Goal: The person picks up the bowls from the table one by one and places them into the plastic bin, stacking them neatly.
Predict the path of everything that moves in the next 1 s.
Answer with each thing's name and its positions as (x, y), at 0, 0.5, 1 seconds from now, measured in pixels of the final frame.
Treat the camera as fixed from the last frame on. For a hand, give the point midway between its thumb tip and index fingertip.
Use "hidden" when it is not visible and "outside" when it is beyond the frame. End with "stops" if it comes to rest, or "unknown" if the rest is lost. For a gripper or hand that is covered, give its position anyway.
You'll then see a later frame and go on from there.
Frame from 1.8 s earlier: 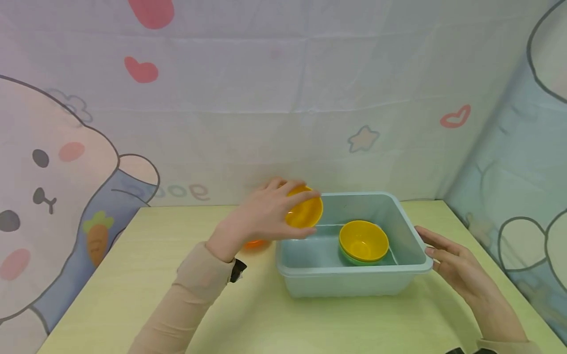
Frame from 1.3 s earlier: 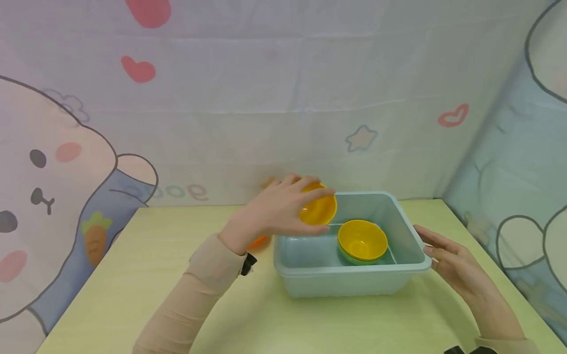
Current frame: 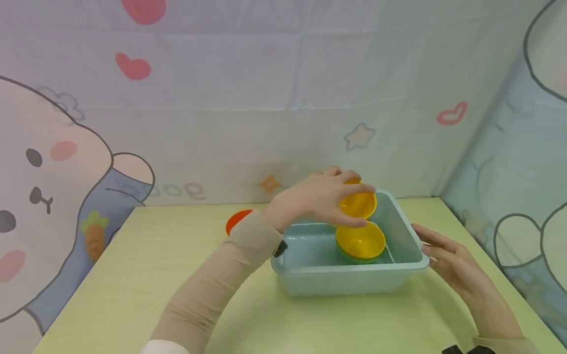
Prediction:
yellow plastic bowl: (353, 201) (361, 204) (364, 210)
left hand: (362, 206) (370, 209) (373, 212)

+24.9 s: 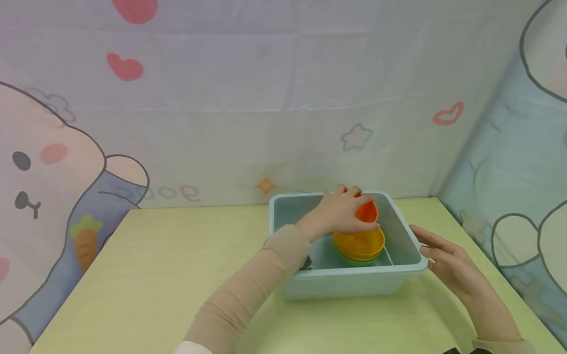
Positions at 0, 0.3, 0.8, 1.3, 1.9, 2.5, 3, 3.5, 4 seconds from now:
orange plastic bowl: (356, 212) (361, 217) (363, 230) (364, 234) stops
left hand: (369, 210) (373, 217) (377, 228) (378, 235) (377, 239) (377, 240) (382, 232) (382, 231) (377, 228)

